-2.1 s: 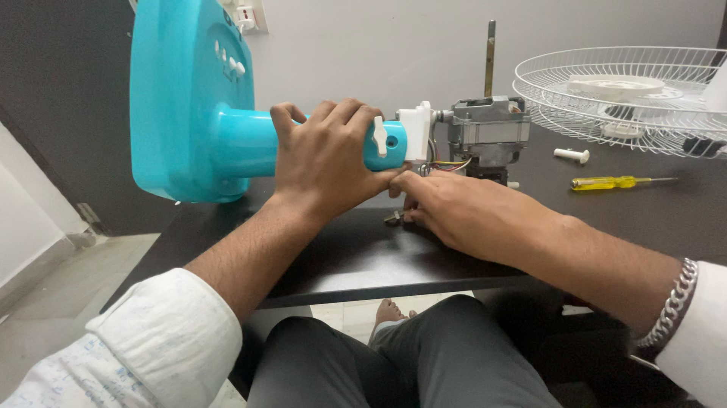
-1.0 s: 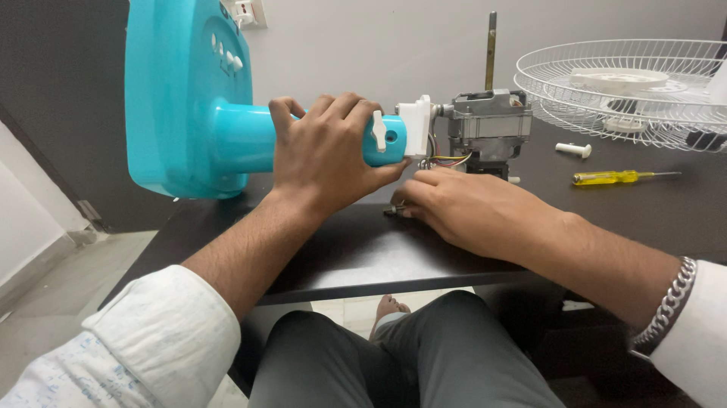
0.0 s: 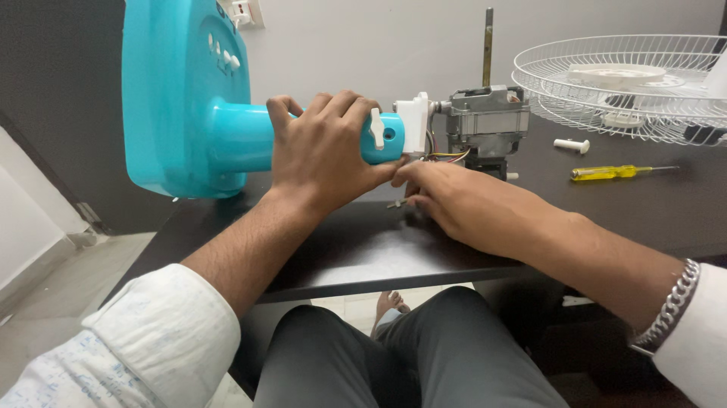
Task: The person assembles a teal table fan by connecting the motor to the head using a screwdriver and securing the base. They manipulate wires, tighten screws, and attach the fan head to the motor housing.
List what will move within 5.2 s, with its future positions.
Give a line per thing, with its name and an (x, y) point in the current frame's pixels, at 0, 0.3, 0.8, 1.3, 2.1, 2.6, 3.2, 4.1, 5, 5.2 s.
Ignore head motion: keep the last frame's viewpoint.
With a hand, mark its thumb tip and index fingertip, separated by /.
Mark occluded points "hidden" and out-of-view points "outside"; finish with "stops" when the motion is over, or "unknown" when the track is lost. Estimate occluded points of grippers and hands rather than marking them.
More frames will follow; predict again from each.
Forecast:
brass-colored bolt: (398, 204) (401, 199) (411, 185) (423, 182) (426, 157) (408, 177) (422, 180) (432, 170) hidden hidden
small silver nut: (399, 204) (402, 198) (413, 185) (417, 176) (425, 157) (409, 177) (419, 180) (419, 168) (574, 151) (574, 150)
right hand: (412, 201)/(401, 181) (429, 197)/(393, 183) (425, 198)/(440, 196) (430, 177)/(450, 192) (430, 164)/(432, 178) (417, 179)/(412, 173) (420, 201)/(445, 190) (417, 187)/(448, 184) (589, 146)/(599, 149) (582, 146)/(588, 146)

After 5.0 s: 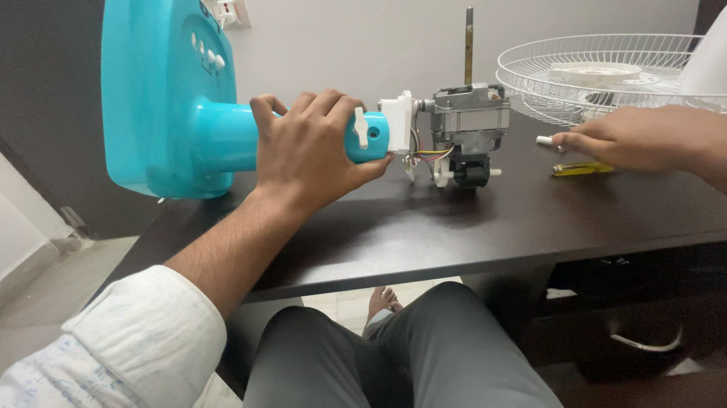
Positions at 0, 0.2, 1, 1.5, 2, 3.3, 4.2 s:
brass-colored bolt: hidden hidden hidden (522, 56) (397, 132) (416, 97) (379, 139)
small silver nut: (560, 148) (559, 148) (537, 151) stops
right hand: (574, 144)/(584, 147) (567, 144)/(574, 144) (576, 139)/(575, 138) (546, 60)/(538, 42) (411, 146)/(402, 126) (416, 111)/(432, 98) (386, 156)/(386, 128)

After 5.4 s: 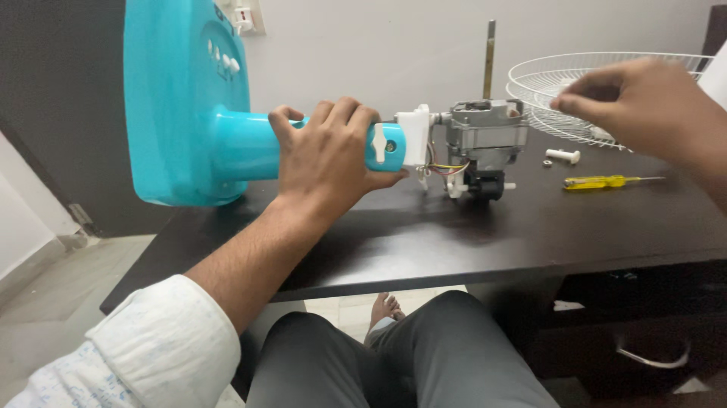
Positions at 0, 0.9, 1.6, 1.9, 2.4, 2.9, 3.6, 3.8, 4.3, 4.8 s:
teal table fan body with motor: (257, 146) (257, 146) (257, 146) (257, 146) (259, 140) (263, 139) (267, 133) (269, 130) (271, 118) (267, 106)
left hand: (401, 179)/(373, 127) (403, 177)/(369, 128) (395, 183)/(388, 127) (392, 179)/(384, 139) (394, 176)/(383, 139) (395, 178)/(381, 130) (357, 170)/(382, 127) (358, 170)/(383, 124) (371, 155)/(390, 113) (382, 162)/(392, 107)
right hand: (560, 109)/(571, 103) (543, 171)/(535, 162) (525, 70)/(520, 91) (463, 126)/(481, 121) (446, 202)/(470, 131) (447, 200)/(455, 110) (449, 184)/(454, 105) (453, 195)/(462, 103) (460, 161)/(455, 154) (433, 171)/(418, 158)

